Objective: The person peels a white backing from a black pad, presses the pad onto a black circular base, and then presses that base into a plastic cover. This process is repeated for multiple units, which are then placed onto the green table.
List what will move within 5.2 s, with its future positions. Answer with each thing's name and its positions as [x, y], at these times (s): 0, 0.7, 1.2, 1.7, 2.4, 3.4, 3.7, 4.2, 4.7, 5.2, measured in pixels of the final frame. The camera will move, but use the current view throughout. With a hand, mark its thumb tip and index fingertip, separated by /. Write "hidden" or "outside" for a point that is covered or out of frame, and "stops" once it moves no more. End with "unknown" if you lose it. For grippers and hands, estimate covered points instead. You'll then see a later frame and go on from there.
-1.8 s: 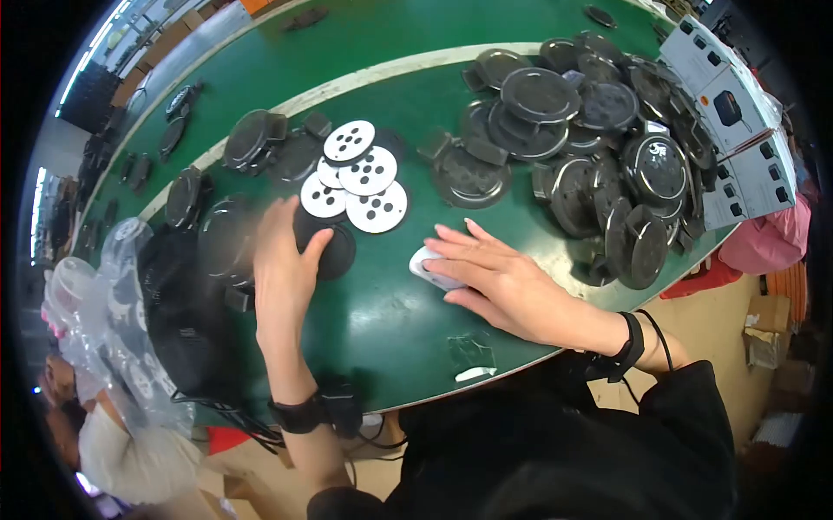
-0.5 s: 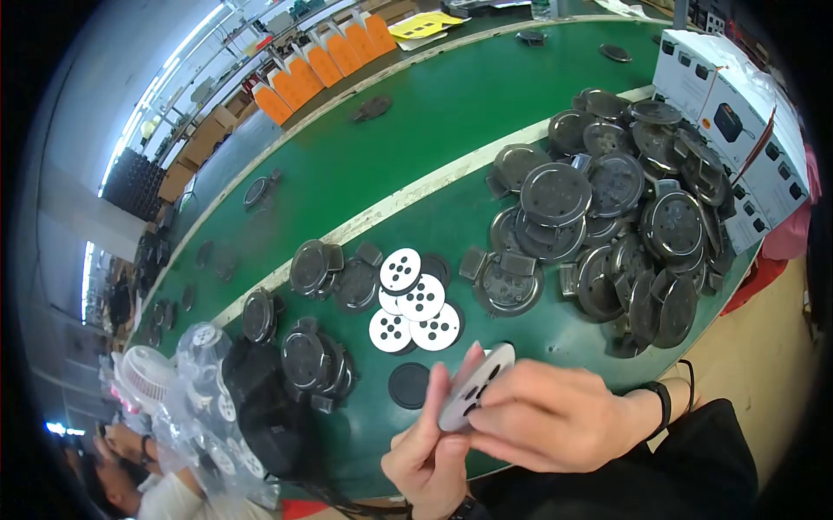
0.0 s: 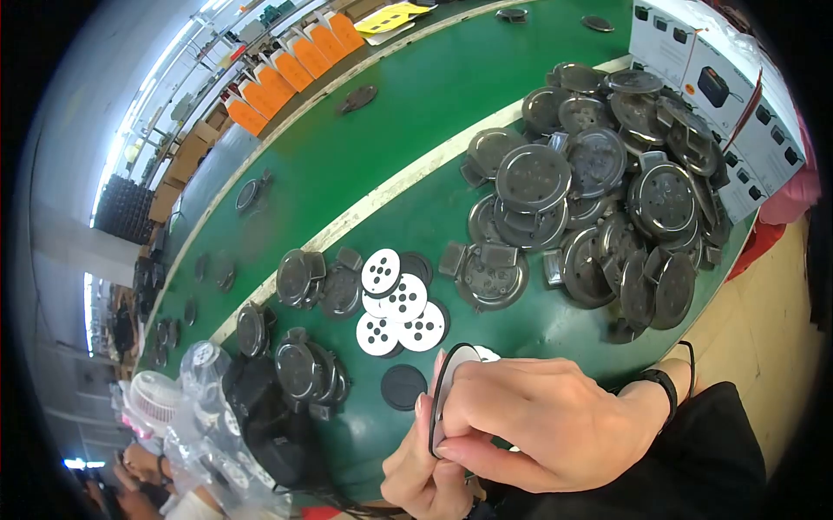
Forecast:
black round adhesive pad: [452, 394] [444, 419] [458, 399] [441, 375] [679, 320] [538, 451] [510, 497] [502, 481] [494, 467] [487, 453]
white perforated backing paper: [456, 377] [454, 381] [473, 385] [491, 359] [485, 356] stops
smoky round plastic base: [532, 178] [532, 178] [532, 178] [532, 178] [530, 178] [520, 384] [500, 451] [522, 463] [512, 457] [493, 429]
left hand: [441, 451]/[419, 396] [439, 471]/[415, 410] [423, 417]/[433, 411] [398, 390]/[405, 370] [534, 195]/[477, 159] [467, 427]/[431, 387] [434, 478]/[459, 423] [421, 493]/[484, 447] [432, 474]/[474, 447] [456, 453]/[421, 427]
right hand: [452, 446]/[461, 432] [466, 473]/[464, 462] [502, 415]/[505, 411] [528, 389]/[525, 381] [686, 317]/[708, 297] [575, 425]/[577, 415] [543, 453]/[546, 473] [547, 471]/[540, 495] [527, 472]/[528, 476] [519, 448]/[530, 428]

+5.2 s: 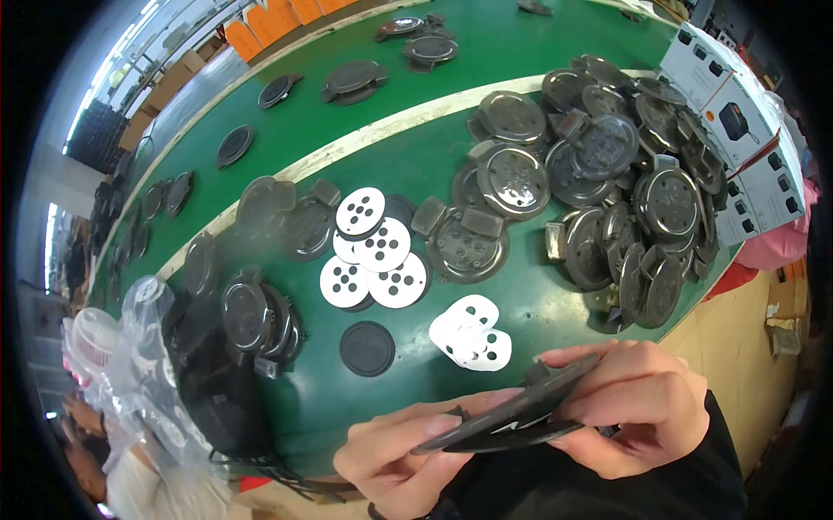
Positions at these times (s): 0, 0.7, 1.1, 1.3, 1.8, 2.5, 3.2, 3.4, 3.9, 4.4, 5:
black round adhesive pad: [514, 438] [523, 418] [557, 392] [585, 364] [588, 322] [278, 78] [378, 23] stops
smoky round plastic base: [510, 408] [511, 394] [561, 370] [584, 351] [577, 313] [279, 82] [378, 25] stops
smoky round plastic base: hidden hidden hidden hidden hidden hidden [234, 109] [234, 109] [273, 105] [246, 79] [276, 72]
smoky round plastic base: hidden hidden hidden hidden hidden hidden [195, 114] [195, 114] [195, 114] [195, 114] [266, 93]
left hand: [448, 436]/[412, 401] [457, 436]/[429, 386] [465, 438]/[438, 376] [466, 425]/[434, 366] [430, 367]/[375, 295] [262, 94]/[260, 93] [321, 77]/[313, 68] [230, 106]/[235, 88] [133, 199]/[137, 193] [204, 186]/[206, 188] [218, 126]/[216, 123]
right hand: [547, 432]/[577, 406] [553, 409]/[584, 400] [559, 383]/[591, 382] [577, 355]/[594, 353] [536, 318]/[576, 301] unknown

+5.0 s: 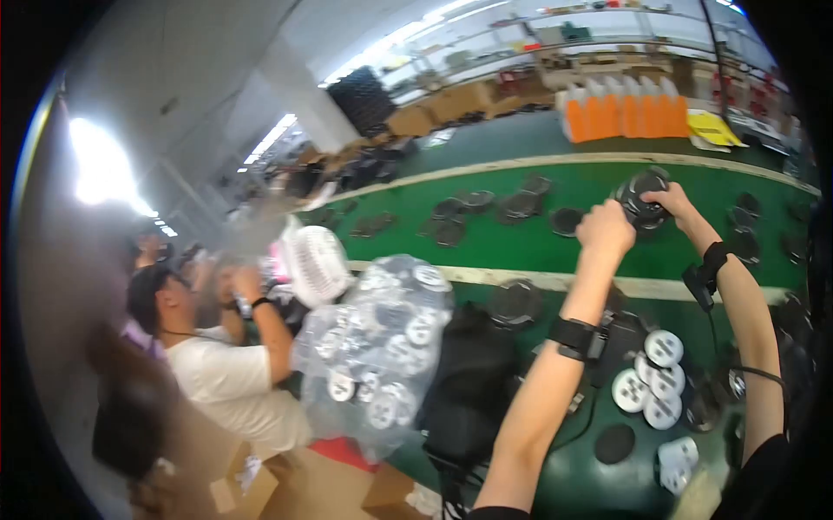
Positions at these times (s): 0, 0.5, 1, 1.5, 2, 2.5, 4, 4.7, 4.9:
black round adhesive pad: [614, 443] [614, 443] [614, 443] [628, 447] [697, 494] [720, 502] [680, 482] [741, 466] hidden
white perforated backing paper: hidden hidden hidden hidden [666, 492] [694, 502] [671, 501] [669, 482] [669, 478]
smoky round plastic base: [643, 198] [775, 395] [764, 374] stops
smoky round plastic base: [640, 216] [751, 414] [736, 404] stops
left hand: [618, 225]/[608, 216] [703, 330]/[690, 296] [647, 434]/[643, 406] [626, 461]/[627, 436] [707, 506]/[716, 456] [722, 481]/[725, 454] [685, 471]/[697, 452] [737, 488]/[754, 460] unknown
right hand: [642, 196]/[642, 190] [768, 412]/[779, 374] [764, 442]/[782, 415] [673, 485]/[681, 464] outside/[702, 514] unknown

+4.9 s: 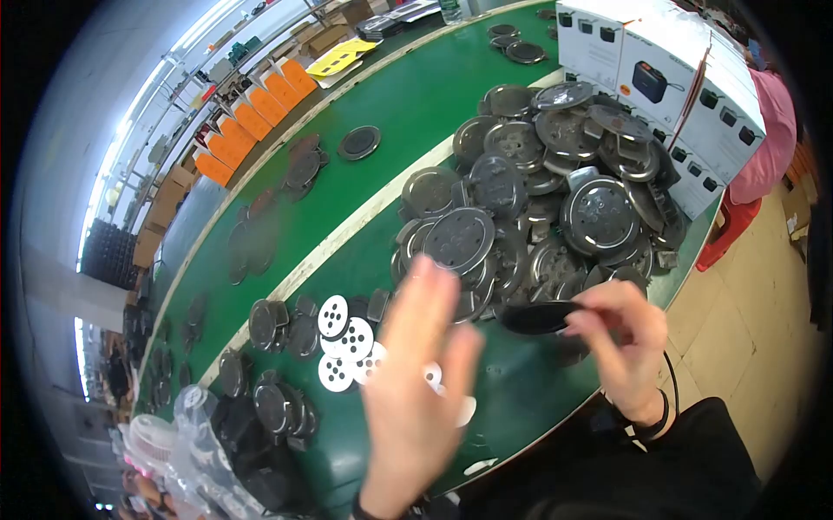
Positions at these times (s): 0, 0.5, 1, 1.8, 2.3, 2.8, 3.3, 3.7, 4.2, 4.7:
black round adhesive pad: [540, 316] [584, 333] [499, 439] [448, 456] hidden hidden hidden hidden [457, 456] [422, 455]
smoky round plastic base: [458, 240] [457, 243] [430, 324] [434, 412] [454, 471] [443, 479] [433, 485] [439, 470] [442, 440] [418, 442]
left hand: [488, 342]/[448, 279] [472, 267]/[426, 189] [385, 350]/[349, 299] [367, 456]/[337, 420] [330, 494]/[403, 454] [379, 513]/[356, 486] [365, 509]/[352, 481] [383, 483]/[349, 455] [403, 470]/[355, 456] [389, 476]/[341, 457]
right hand: [573, 319]/[580, 308] [597, 323]/[596, 305] [516, 416]/[501, 405] [463, 445]/[420, 441] [443, 477]/[437, 489] [433, 485]/[420, 502] [426, 514]/[410, 519] [417, 475]/[397, 478] [416, 466]/[391, 469] [403, 452]/[432, 467]

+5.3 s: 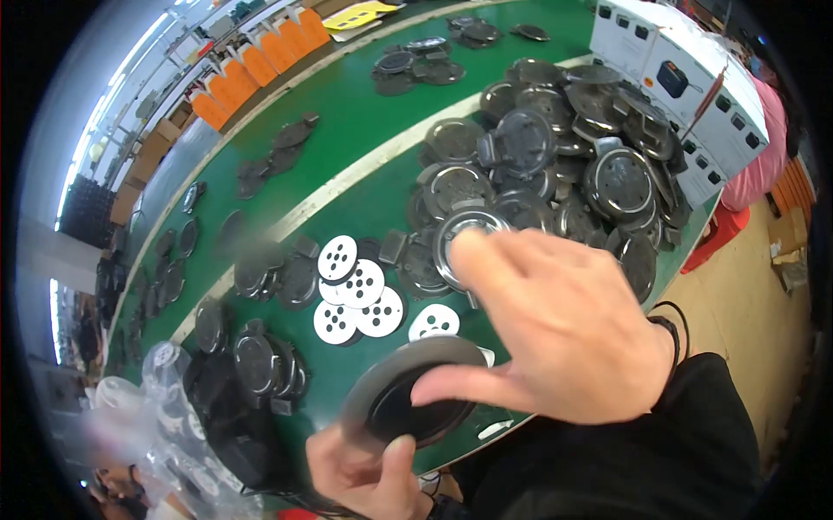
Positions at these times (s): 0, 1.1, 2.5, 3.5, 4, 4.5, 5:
black round adhesive pad: [416, 404] [399, 107] stops
smoky round plastic base: [414, 394] [399, 110] stops
smoky round plastic base: hidden [276, 150] [374, 394] stops
black round adhesive pad: [337, 259] [337, 259] [313, 283] [369, 416] [374, 425] [372, 416] [387, 418]
white perforated backing paper: [337, 257] [337, 257] [314, 282] [368, 397] [371, 406] [367, 403] [386, 407]
left hand: [411, 423]/[353, 399] [349, 403]/[344, 372] [309, 394]/[283, 372] [359, 483]/[349, 426] [368, 475]/[360, 429] [388, 472]/[361, 425] [387, 475]/[376, 426]
right hand: [446, 374]/[484, 300] [288, 146]/[284, 130] [319, 278]/[322, 264] [366, 470]/[377, 463] [394, 484]/[406, 472] [408, 479]/[428, 474] [409, 480]/[425, 477]

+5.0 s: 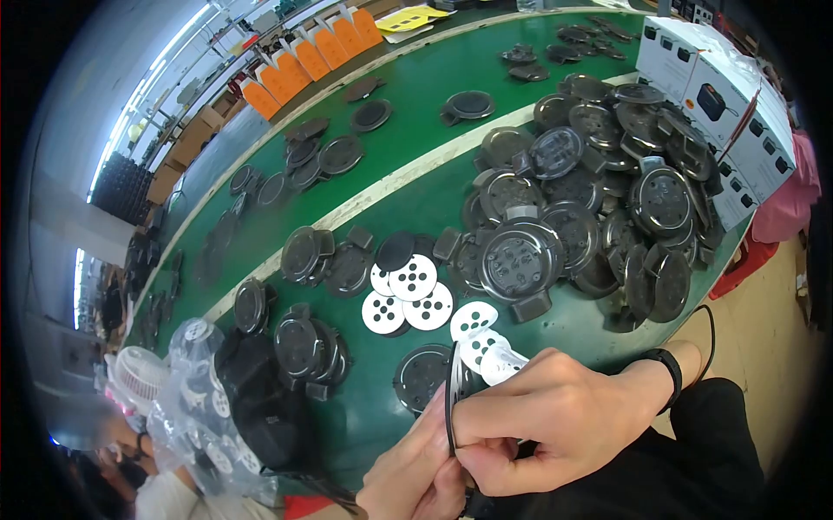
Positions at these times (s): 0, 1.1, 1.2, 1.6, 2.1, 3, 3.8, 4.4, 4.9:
smoky round plastic base: [428, 378] [428, 378] [428, 378] [428, 378] [417, 390] [466, 461] [440, 467] [430, 491] [430, 494]
black round adhesive pad: [452, 396] [396, 378] [412, 377] [550, 350] [548, 355] hidden hidden hidden hidden
white perforated backing paper: [456, 383] [514, 341] [504, 338] stops
left hand: [449, 450]/[440, 403] [355, 401]/[368, 402] [394, 414]/[388, 412] [477, 395]/[456, 373] [405, 397]/[388, 369] [379, 492]/[441, 446] [429, 503]/[402, 473] outside/[429, 479] [378, 490]/[463, 459]
right hand: [471, 455]/[488, 452] [539, 371]/[533, 364] [526, 362]/[523, 356] [573, 350]/[576, 337] [566, 351]/[574, 332] [499, 467]/[500, 460] [501, 467]/[489, 449] [484, 474]/[495, 468] [488, 484]/[476, 505]

